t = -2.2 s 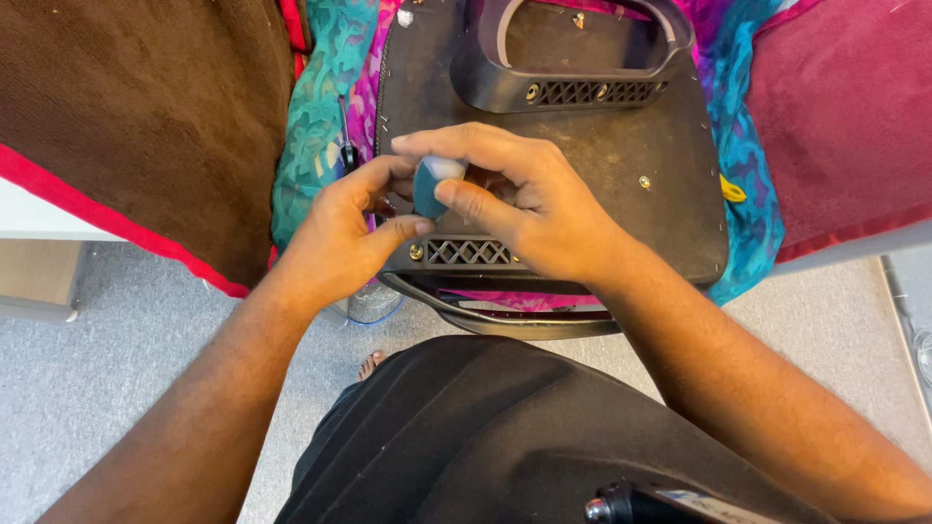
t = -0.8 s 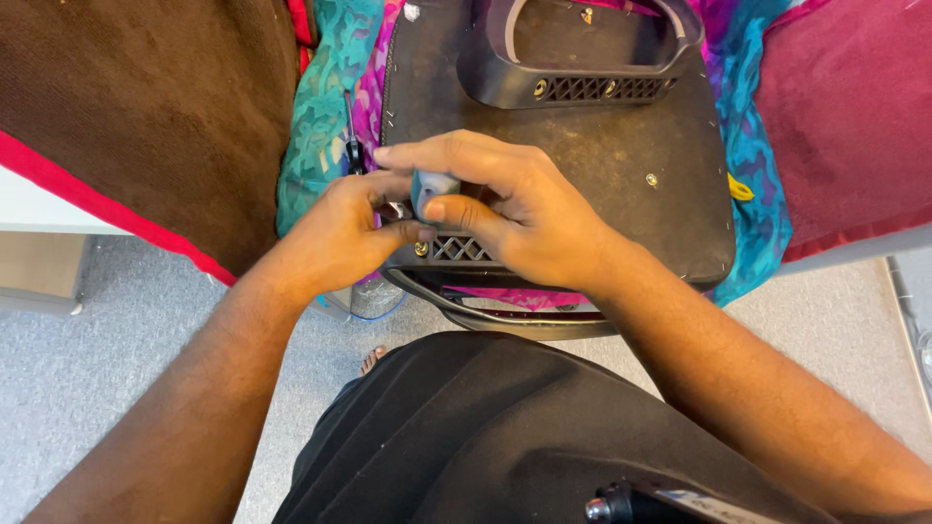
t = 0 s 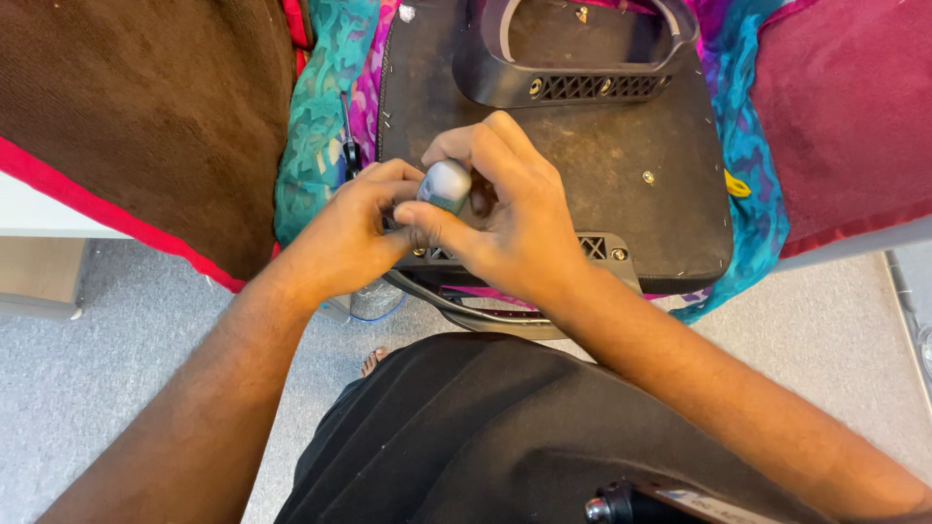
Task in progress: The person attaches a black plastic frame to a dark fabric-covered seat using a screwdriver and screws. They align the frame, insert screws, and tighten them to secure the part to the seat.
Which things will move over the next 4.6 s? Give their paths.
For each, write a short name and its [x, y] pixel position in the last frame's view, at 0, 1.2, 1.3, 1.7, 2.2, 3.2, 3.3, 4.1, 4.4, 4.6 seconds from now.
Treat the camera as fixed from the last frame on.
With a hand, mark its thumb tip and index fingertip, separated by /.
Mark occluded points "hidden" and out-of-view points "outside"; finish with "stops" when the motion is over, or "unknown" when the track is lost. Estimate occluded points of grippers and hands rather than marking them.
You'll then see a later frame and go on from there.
teal-handled screwdriver: [440, 194] [583, 186] [584, 186] [576, 184] [559, 185] [557, 182] [559, 188] [572, 197] [569, 198] [580, 192]
left hand: [430, 234]/[439, 206] [502, 249]/[508, 222] [499, 248]/[505, 222] [495, 242]/[508, 216] [545, 233]/[553, 185] [560, 219]/[559, 183] [553, 222]/[558, 183] [554, 234]/[563, 205] stops
right hand: [398, 215]/[419, 159] [600, 176]/[625, 119] [600, 176]/[627, 118] [576, 179]/[606, 117] [552, 173]/[573, 120] [560, 190]/[572, 130] [567, 199]/[575, 139] [569, 183]/[586, 141] [579, 196]/[587, 153] [564, 182]/[590, 134]

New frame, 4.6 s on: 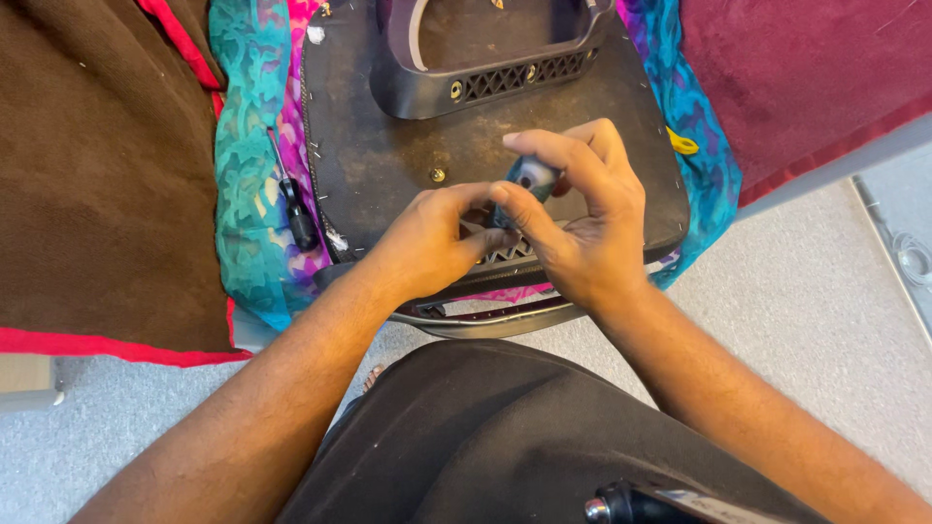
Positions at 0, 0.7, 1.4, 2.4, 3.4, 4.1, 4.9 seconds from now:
right hand: [495, 193]/[509, 139] [514, 214]/[505, 155] [491, 199]/[503, 137] [505, 213]/[512, 154] [496, 201]/[513, 152] [513, 196]/[502, 133] [489, 200]/[505, 140]

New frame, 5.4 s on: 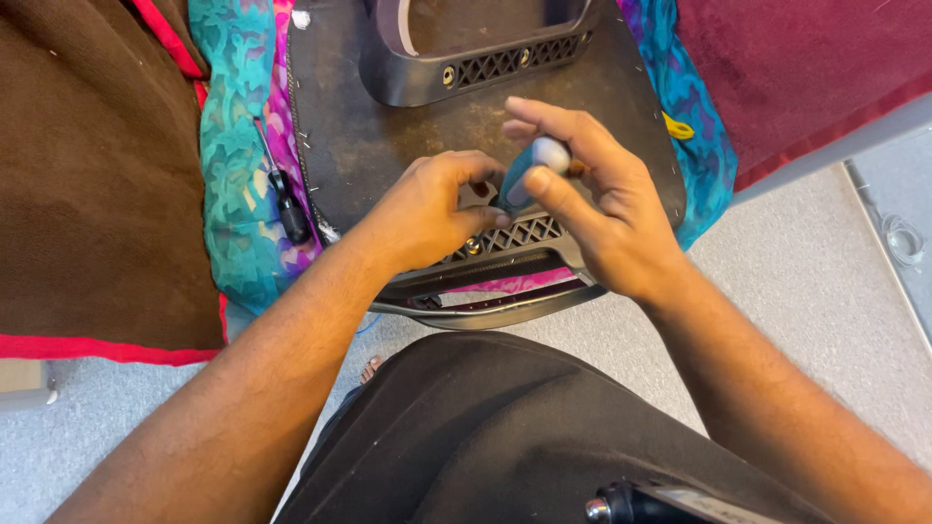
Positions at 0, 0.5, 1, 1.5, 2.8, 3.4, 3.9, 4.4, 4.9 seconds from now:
left hand: [509, 224]/[512, 184] [513, 228]/[514, 183] [502, 227]/[517, 188] [501, 220]/[511, 176] [490, 219]/[497, 175] [497, 227]/[510, 180] [500, 220]/[509, 179] [492, 226]/[498, 189] [501, 225]/[513, 177]
right hand: [520, 183]/[516, 114] [512, 196]/[523, 129] [528, 199]/[528, 138] [536, 196]/[540, 131] [499, 226]/[508, 153] [492, 206]/[518, 141] [511, 184]/[525, 137] [508, 191]/[509, 132] [497, 188]/[511, 133]

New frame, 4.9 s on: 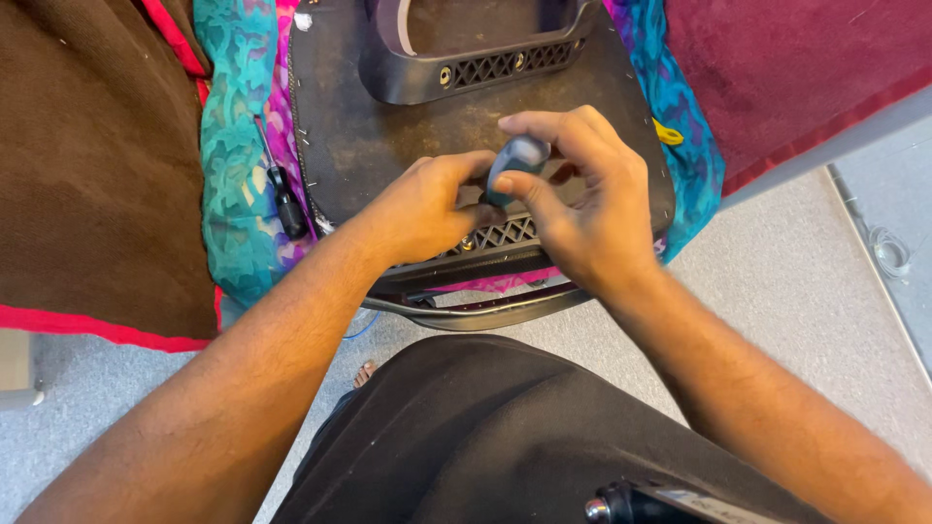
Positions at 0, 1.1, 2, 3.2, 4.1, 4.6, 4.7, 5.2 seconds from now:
teal-handled screwdriver: [507, 175] [547, 212] [522, 214] [500, 210] [521, 184] [528, 190] [529, 194] [519, 194]
left hand: [498, 222]/[511, 175] [368, 286]/[341, 233] [363, 258]/[313, 222] [426, 293]/[419, 237] [518, 227]/[510, 196] [510, 233]/[511, 203] [521, 232]/[523, 201] [508, 241]/[518, 198]
right hand: [495, 184]/[511, 130] [549, 224]/[564, 194] [526, 231]/[530, 201] [494, 201]/[519, 181] [523, 216]/[502, 173] [502, 181]/[490, 152] [512, 147]/[507, 172] [503, 136]/[509, 182]

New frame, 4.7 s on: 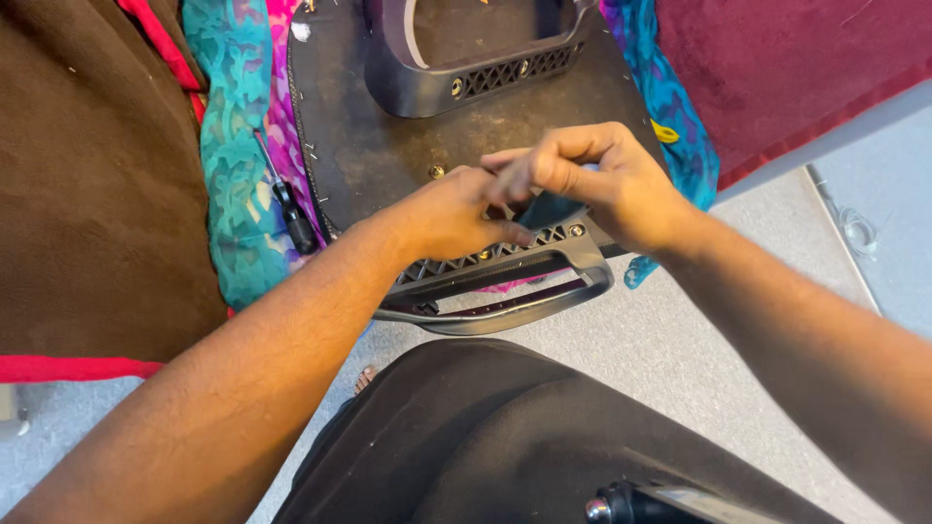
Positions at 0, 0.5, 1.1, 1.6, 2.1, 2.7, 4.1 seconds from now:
teal-handled screwdriver: [545, 208] [533, 208] [656, 178] [657, 197] [638, 187] [640, 184] [647, 189]
left hand: [534, 244]/[532, 212] [520, 252]/[527, 208] [487, 282]/[508, 227] [527, 266]/[547, 213] [528, 265]/[544, 213] [535, 263]/[545, 214] [535, 258]/[546, 212]
right hand: [537, 168]/[526, 189] [527, 157]/[528, 199] [782, 73]/[727, 146] [728, 108]/[707, 169] [684, 119]/[673, 144] [644, 158]/[669, 122] [658, 165]/[678, 132]

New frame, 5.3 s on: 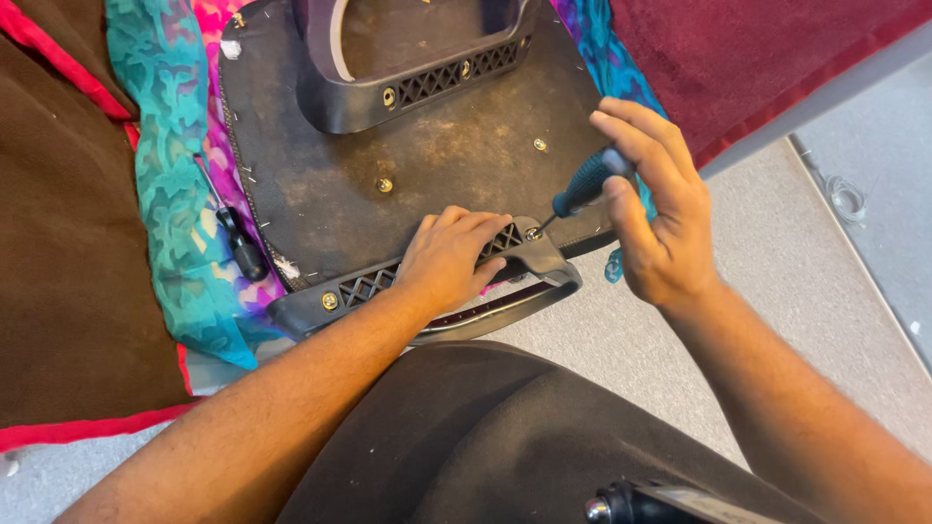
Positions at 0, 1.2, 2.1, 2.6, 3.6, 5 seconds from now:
teal-handled screwdriver: [580, 189] [582, 190] [588, 194] [634, 174] [601, 179] [580, 207]
left hand: [501, 266]/[506, 217] [502, 266]/[508, 218] [510, 255]/[513, 207] [644, 145]/[658, 112] [678, 194]/[625, 184] [591, 236]/[596, 200]
right hand: [597, 183]/[598, 140] [595, 180]/[602, 124] [604, 191]/[612, 133] [598, 181]/[683, 104] [524, 276]/[539, 235] [585, 189]/[595, 167]

